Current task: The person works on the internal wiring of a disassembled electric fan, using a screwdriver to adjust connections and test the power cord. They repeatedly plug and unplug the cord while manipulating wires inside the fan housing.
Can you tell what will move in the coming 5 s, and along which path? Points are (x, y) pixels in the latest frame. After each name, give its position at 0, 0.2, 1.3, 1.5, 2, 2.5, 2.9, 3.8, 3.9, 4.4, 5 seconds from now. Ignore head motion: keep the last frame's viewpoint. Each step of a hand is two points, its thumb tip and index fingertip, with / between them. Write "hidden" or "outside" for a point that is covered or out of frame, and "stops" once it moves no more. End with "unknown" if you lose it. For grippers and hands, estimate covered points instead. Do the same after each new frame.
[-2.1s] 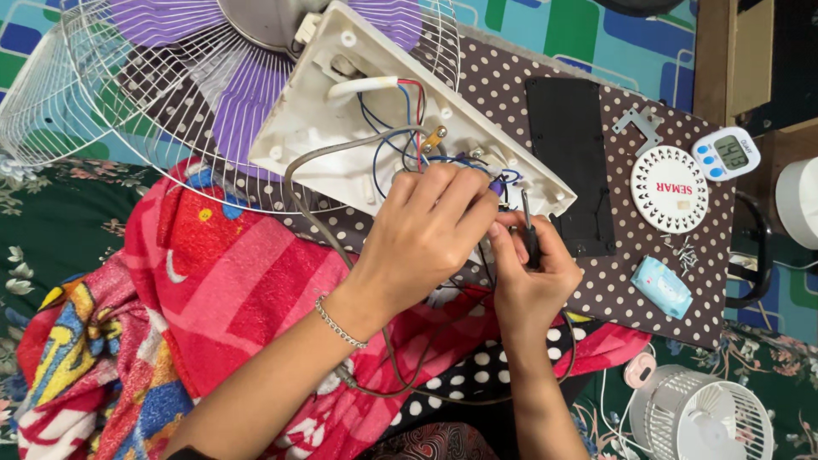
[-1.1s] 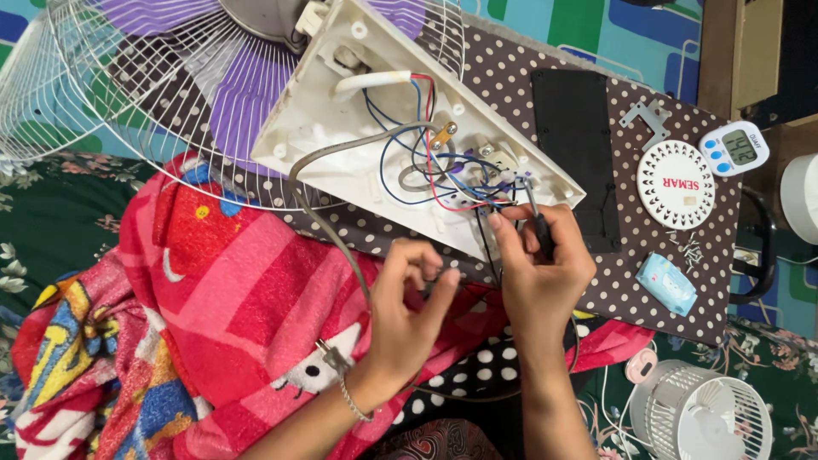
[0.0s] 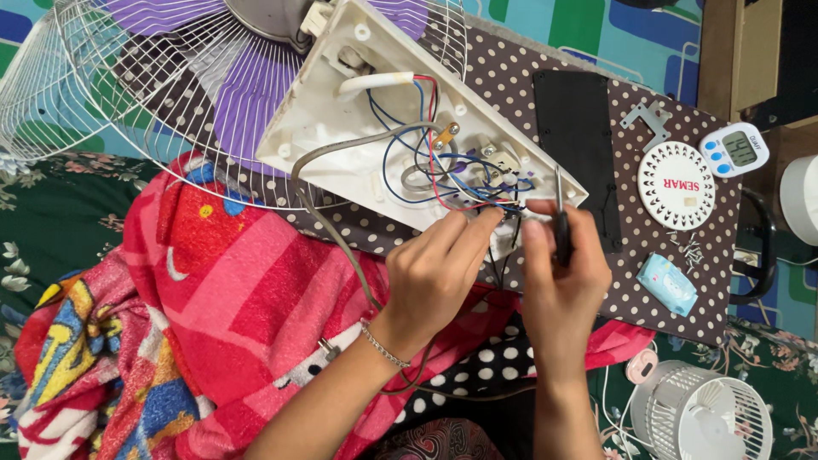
black-handled screwdriver: (561, 220) (555, 234) (535, 249) (534, 248) (535, 248) (538, 245) (538, 244) (541, 247) (539, 249) (539, 251) (546, 251)
left hand: (483, 230)/(494, 210) (489, 225)/(492, 208) (493, 219)/(492, 201) (491, 219)/(492, 200) (482, 222)/(489, 201) (478, 229)/(489, 200) (487, 224)/(494, 202) (493, 218)/(492, 203) (493, 219)/(495, 204) (489, 231)/(503, 205) (480, 235)/(479, 223)
right hand: (532, 229)/(535, 212) (553, 247)/(550, 215) (540, 260)/(539, 241) (536, 259)/(536, 241) (541, 258)/(541, 246) (546, 252)/(547, 245) (545, 249)/(546, 242) (558, 235)/(519, 259) (557, 237)/(518, 258) (532, 243)/(556, 229) (527, 229)/(539, 238)

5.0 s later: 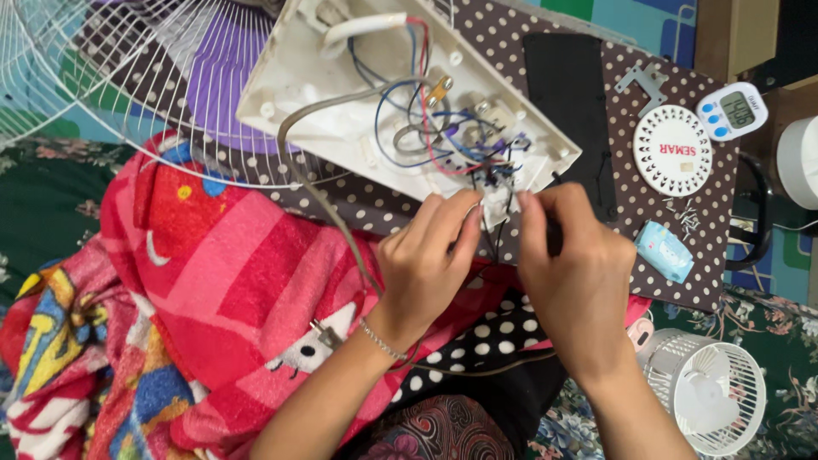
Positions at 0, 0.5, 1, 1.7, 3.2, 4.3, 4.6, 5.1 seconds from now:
black-handled screwdriver: (543, 220) (531, 218) (546, 226) (532, 231) (542, 221) (544, 195) (527, 210) (547, 185)
electric fan with open white base: (386, 83) (381, 88) (389, 89) (384, 96) (393, 86) (398, 78) (395, 89) (417, 85)
left hand: (475, 205)/(474, 192) (486, 204)/(497, 178) (500, 213)/(490, 197) (525, 200)/(522, 223) (477, 218)/(484, 244) (473, 194)/(466, 166) (494, 191)/(481, 170) (488, 201)/(473, 172)
right hand: (524, 197)/(536, 206) (522, 228)/(558, 201) (538, 220)/(568, 217) (527, 243)/(548, 234) (545, 239)/(565, 232) (567, 196)/(544, 230) (532, 237)/(543, 213) (557, 188)/(572, 206)

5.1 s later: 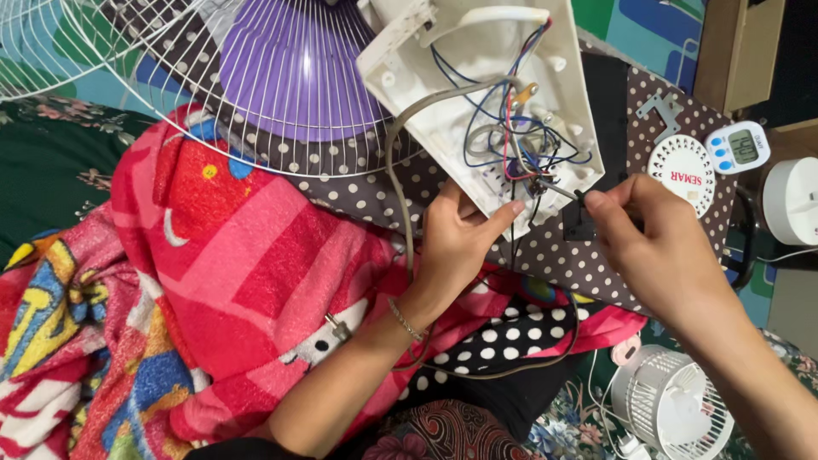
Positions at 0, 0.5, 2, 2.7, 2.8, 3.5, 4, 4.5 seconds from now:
black-handled screwdriver: (582, 198) (571, 221) (586, 225) (580, 223) (580, 223) (578, 223) (577, 223) (575, 211)
electric fan with open white base: (465, 84) (454, 91) (452, 91) (450, 91) (449, 91) (450, 91) (450, 94) (469, 89)
left hand: (518, 208)/(504, 178) (518, 205)/(508, 188) (518, 208)/(510, 203) (518, 208)/(510, 198) (519, 207)/(511, 194) (517, 208)/(510, 192) (517, 209)/(511, 196) (515, 210)/(503, 186)
right hand: (593, 201)/(603, 220) (580, 249)/(590, 235) (577, 238)/(613, 243) (571, 237)/(607, 239) (572, 240)/(608, 242) (571, 242)/(602, 247) (570, 244)/(602, 249) (567, 225)/(603, 234)

